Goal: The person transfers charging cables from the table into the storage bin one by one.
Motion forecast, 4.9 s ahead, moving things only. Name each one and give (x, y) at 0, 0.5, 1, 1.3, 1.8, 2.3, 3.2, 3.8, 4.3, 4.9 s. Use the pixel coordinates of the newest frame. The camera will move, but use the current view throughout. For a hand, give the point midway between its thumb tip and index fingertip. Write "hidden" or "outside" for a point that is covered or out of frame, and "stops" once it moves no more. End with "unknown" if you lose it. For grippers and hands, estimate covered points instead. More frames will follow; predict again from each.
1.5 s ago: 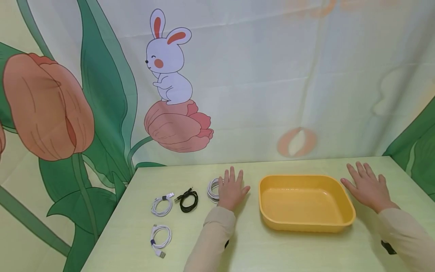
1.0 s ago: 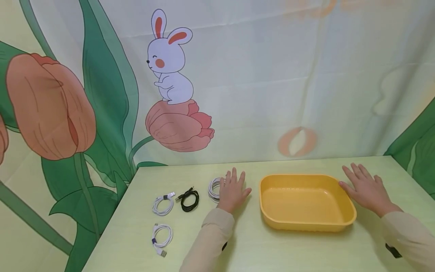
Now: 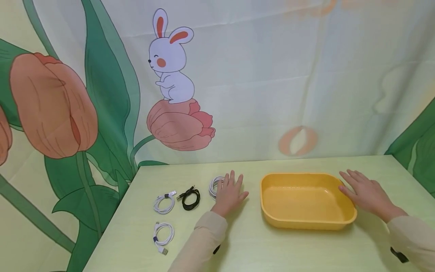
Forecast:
right hand: (321, 176) (322, 181) (324, 183) (325, 183) stops

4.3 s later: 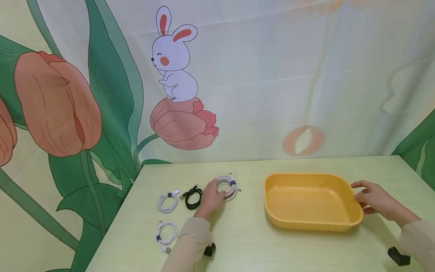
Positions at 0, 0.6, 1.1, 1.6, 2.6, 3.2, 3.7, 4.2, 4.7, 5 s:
large coiled white cable with purple strap: (226, 187) (226, 187) (225, 188) (228, 188) (229, 188) (230, 188) (232, 191) (235, 190) (238, 188) (240, 186)
left hand: (216, 179) (213, 178) (213, 178) (214, 178) (217, 179) (218, 178) (219, 179) (221, 179) (223, 178) (225, 177)

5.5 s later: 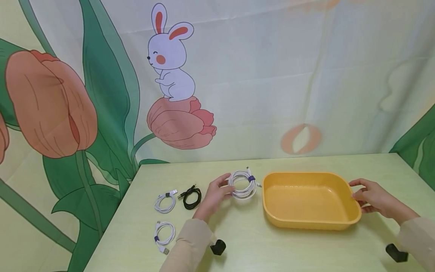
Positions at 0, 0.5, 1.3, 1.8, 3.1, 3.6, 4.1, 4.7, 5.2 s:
large coiled white cable with purple strap: (242, 184) (248, 185) (258, 186) (264, 187) (276, 189) (282, 188) (289, 188) (297, 192) (302, 193)
left hand: (226, 176) (231, 176) (240, 176) (245, 176) (255, 178) (262, 177) (267, 177) (275, 180) (279, 180)

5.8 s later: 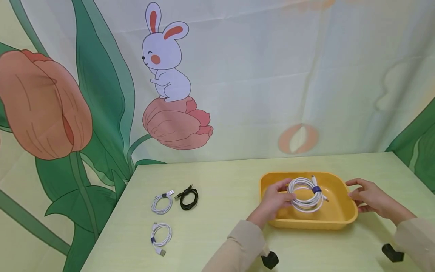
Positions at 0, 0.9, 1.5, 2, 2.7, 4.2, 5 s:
large coiled white cable with purple strap: (305, 194) (312, 199) (315, 199) (319, 198) (322, 201) (324, 207) (323, 207)
left hand: (282, 182) (288, 185) (291, 185) (294, 184) (297, 187) (300, 192) (298, 194)

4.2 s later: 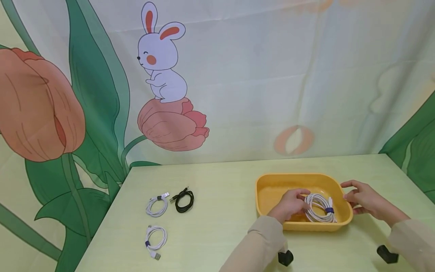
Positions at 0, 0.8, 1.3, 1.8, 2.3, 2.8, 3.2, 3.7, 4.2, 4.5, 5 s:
left hand: (296, 193) (294, 195) (293, 195) (292, 194) (292, 192) (293, 191) (288, 189) (286, 188) (284, 189) (283, 188) (279, 188)

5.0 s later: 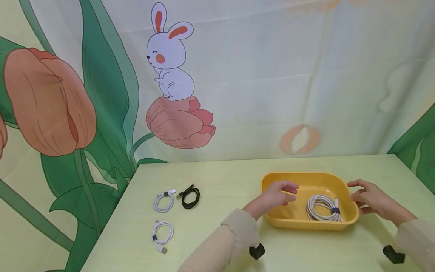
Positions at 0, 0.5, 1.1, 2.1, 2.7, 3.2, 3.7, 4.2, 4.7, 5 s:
left hand: (284, 187) (280, 186) (272, 185) (256, 182) (247, 181) (241, 181) (234, 181) (227, 180) (222, 183) (219, 184)

